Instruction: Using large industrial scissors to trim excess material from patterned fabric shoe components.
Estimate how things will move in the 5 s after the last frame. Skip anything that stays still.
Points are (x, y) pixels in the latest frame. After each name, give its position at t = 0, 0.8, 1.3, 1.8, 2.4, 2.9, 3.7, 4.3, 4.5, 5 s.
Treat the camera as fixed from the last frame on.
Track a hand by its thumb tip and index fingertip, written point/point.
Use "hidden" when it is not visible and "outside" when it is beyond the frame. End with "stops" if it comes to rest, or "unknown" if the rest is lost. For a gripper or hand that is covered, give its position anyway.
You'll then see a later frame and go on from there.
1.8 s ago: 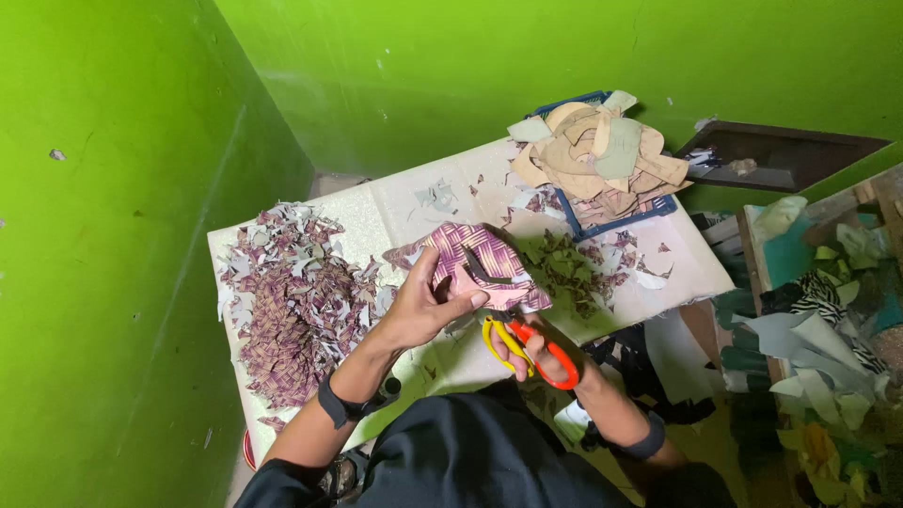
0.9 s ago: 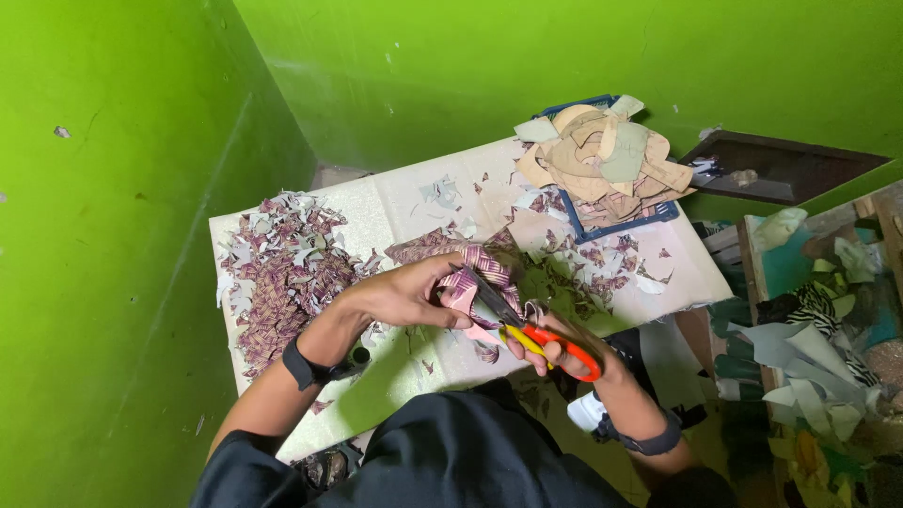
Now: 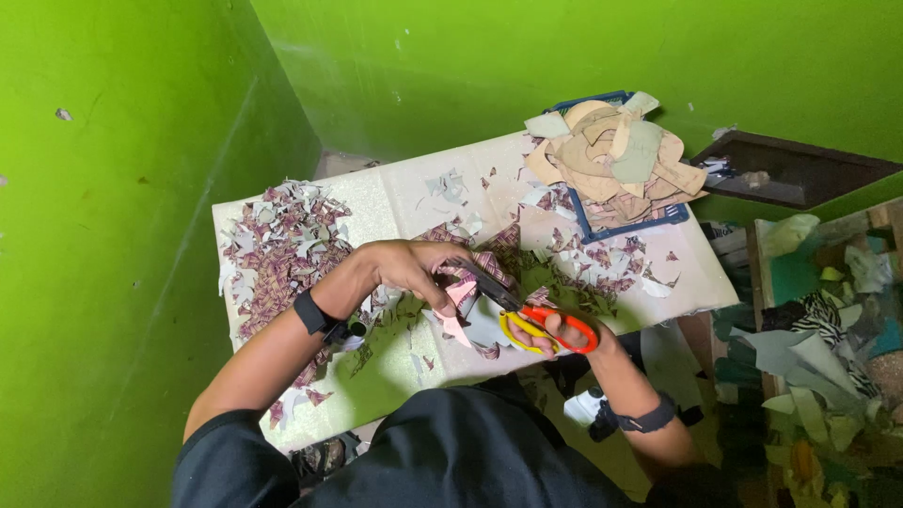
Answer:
large scissors with red and yellow handles: (519, 309) (531, 200) (581, 166) (579, 166) (585, 172) (597, 170) (605, 171) (602, 176) stops
small pink template with patterned fabric piece: (463, 294) (456, 200) (512, 191) (534, 200) (544, 204) (549, 199) (542, 203) (543, 197) stops
purple patterned fabric sheet with grey backing: (451, 243) (484, 281) stops
left hand: (447, 314)/(474, 290) (466, 214)/(456, 165) (521, 190)/(490, 152) (506, 174)/(522, 182) (542, 203)/(536, 210) (549, 206)/(537, 211) (546, 209)/(538, 205) (548, 194)/(538, 196) stops
right hand: (553, 325)/(522, 336) (497, 238)/(512, 230) (537, 194)/(557, 183) (542, 198)/(563, 185) (543, 190)/(566, 182) (556, 200)/(574, 186) (562, 202)/(581, 191) (559, 197)/(579, 192) (561, 196)/(580, 190) (555, 199)/(573, 195)

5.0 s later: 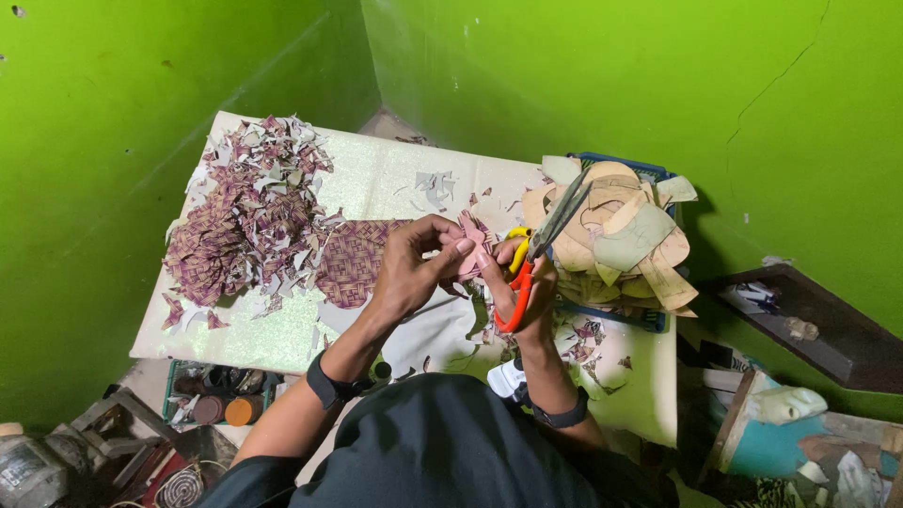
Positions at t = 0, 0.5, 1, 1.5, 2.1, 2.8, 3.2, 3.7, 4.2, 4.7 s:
large scissors with red and yellow handles: (533, 251) (532, 245) (531, 245) (523, 241) (516, 246) (524, 240) (478, 276) (456, 257) (461, 255) (467, 264)
small pink template with patterned fabric piece: (470, 247) (466, 248) (463, 245) (460, 245) (451, 237) (438, 221) (389, 173) (405, 174) (404, 172) (411, 174)
left hand: (467, 244)/(465, 242) (464, 257)/(460, 249) (468, 262)/(463, 246) (467, 264)/(464, 246) (459, 249)/(452, 233) (447, 233)/(438, 216) (411, 187)/(395, 168) (424, 190)/(410, 172) (428, 188)/(413, 172) (436, 194)/(424, 174)
right hand: (482, 256)/(502, 260) (483, 254)/(504, 256) (481, 252)/(504, 252) (480, 249)/(501, 247) (475, 250)/(497, 250) (475, 256)/(497, 251) (458, 294)/(459, 276) (446, 288)/(436, 274) (460, 286)/(453, 285) (449, 285)/(450, 277)

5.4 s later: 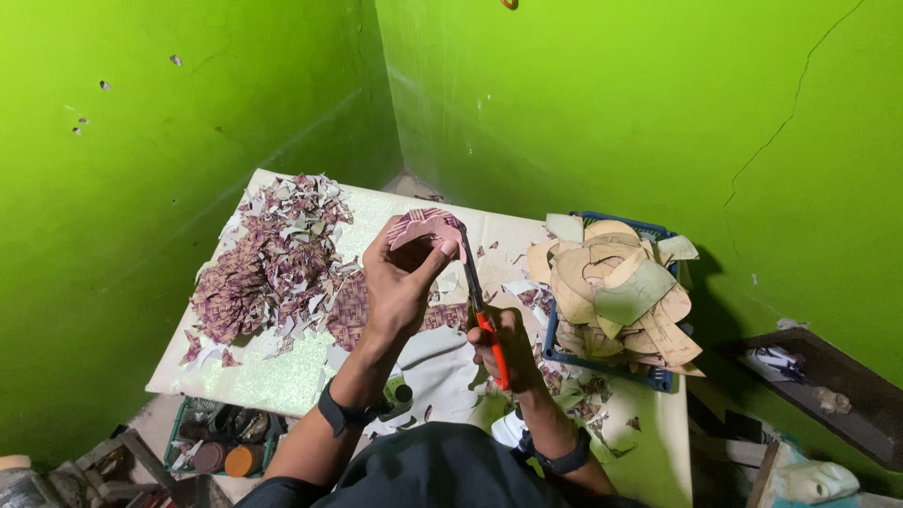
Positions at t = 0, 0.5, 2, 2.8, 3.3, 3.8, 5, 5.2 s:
large scissors with red and yellow handles: (480, 308) (486, 307) (490, 320) (526, 288) (489, 337) (490, 332) (503, 309) (507, 307)
small pink template with patterned fabric piece: (427, 227) (443, 244) (440, 265) (444, 275) (437, 266) (439, 271) (434, 292) (434, 312)
left hand: (451, 245)/(442, 227) (468, 262)/(458, 243) (454, 284)/(450, 265) (458, 285)/(458, 276) (452, 278)/(446, 269) (455, 283)/(450, 277) (447, 308)/(447, 298) (440, 331)/(439, 322)
right hand: (465, 327)/(476, 337) (479, 340)/(469, 326) (486, 356)/(471, 340) (477, 297)/(498, 294) (479, 364)/(474, 341) (495, 369)/(471, 345) (473, 331)/(490, 326) (458, 326)/(474, 319)

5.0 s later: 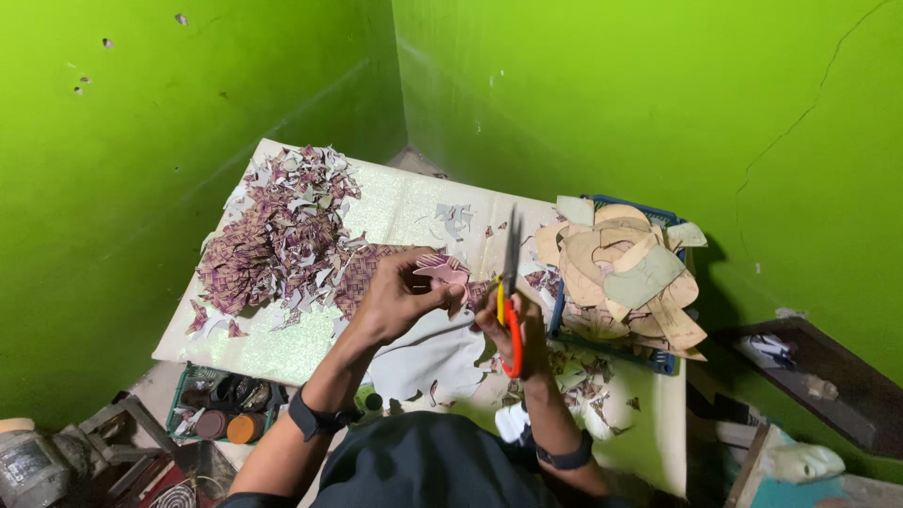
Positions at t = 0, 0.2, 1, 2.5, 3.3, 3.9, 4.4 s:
large scissors with red and yellow handles: (508, 294) (514, 291) (397, 336) (376, 338) (401, 342) (395, 342) (386, 337)
small pink template with patterned fabric piece: (443, 272) (441, 293) (349, 263) (323, 256) (346, 276) (358, 261) (359, 276)
left hand: (456, 289)/(455, 279) (447, 312)/(445, 303) (348, 272)/(349, 269) (319, 268)/(324, 250) (346, 285)/(349, 267) (346, 274)/(356, 262) (350, 287)/(358, 274)
right hand: (478, 314)/(492, 310) (465, 308)/(481, 302) (372, 370)/(391, 350) (331, 378)/(378, 360) (371, 378)/(393, 354) (360, 366)/(397, 363) (355, 368)/(383, 353)

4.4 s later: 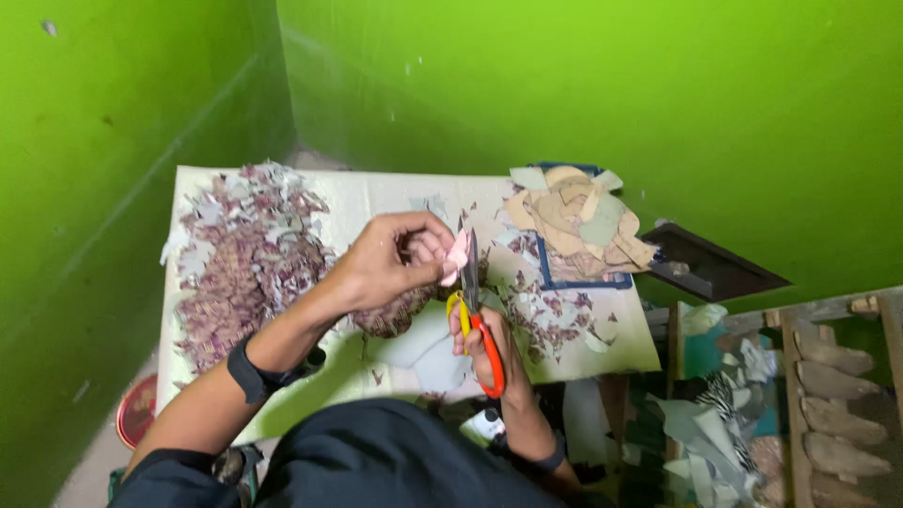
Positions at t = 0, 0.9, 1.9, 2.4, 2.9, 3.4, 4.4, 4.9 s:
large scissors with red and yellow handles: (473, 310) (471, 313) (503, 339) (501, 305) (496, 299) (507, 316) stops
small pink template with patterned fabric piece: (454, 257) (449, 266) (459, 291) (474, 271) (458, 267) (465, 310) (395, 321) (263, 312)
left hand: (448, 269)/(452, 255) (449, 278)/(448, 268) (456, 290)/(448, 283) (471, 274)/(465, 265) (457, 270)/(446, 261) (461, 306)/(455, 303) (383, 315)/(379, 316) (240, 317)/(237, 319)
right hand: (479, 341)/(455, 331) (464, 329)/(461, 348) (505, 347)/(518, 348) (503, 309)/(515, 310) (496, 307)/(504, 304) (470, 312)/(456, 299) (409, 320)/(397, 307) (293, 299)/(287, 293)

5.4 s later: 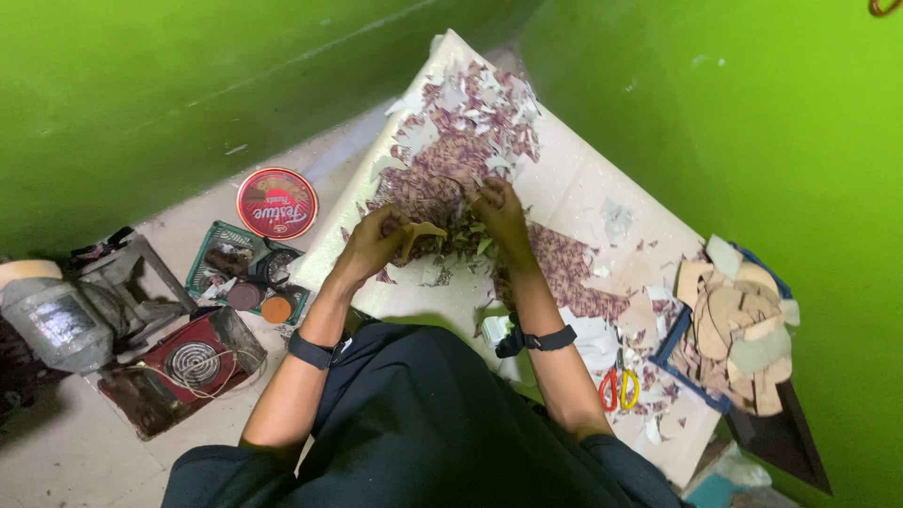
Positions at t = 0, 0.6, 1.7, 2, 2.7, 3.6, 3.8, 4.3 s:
large scissors with red and yellow handles: (619, 373) (619, 373) (619, 373) (623, 354) (615, 359) (694, 360) (671, 355) (701, 364)
small pink template with patterned fabric piece: (420, 234) (489, 260) (572, 331) (605, 327) (617, 319) (669, 357) (649, 340) (662, 359)
left hand: (410, 231)/(410, 229) (485, 265)/(489, 255) (568, 331)/(566, 321) (603, 332)/(598, 322) (619, 326)/(612, 318) (667, 362)/(659, 355) (644, 345)/(637, 338) (655, 364)/(648, 357)
right hand: (480, 193)/(483, 184) (495, 286)/(495, 278) (633, 385)/(634, 383) (615, 373)/(626, 365) (613, 381)/(625, 372) (675, 374)/(667, 374) (664, 360)/(650, 376) (668, 372)/(677, 369)

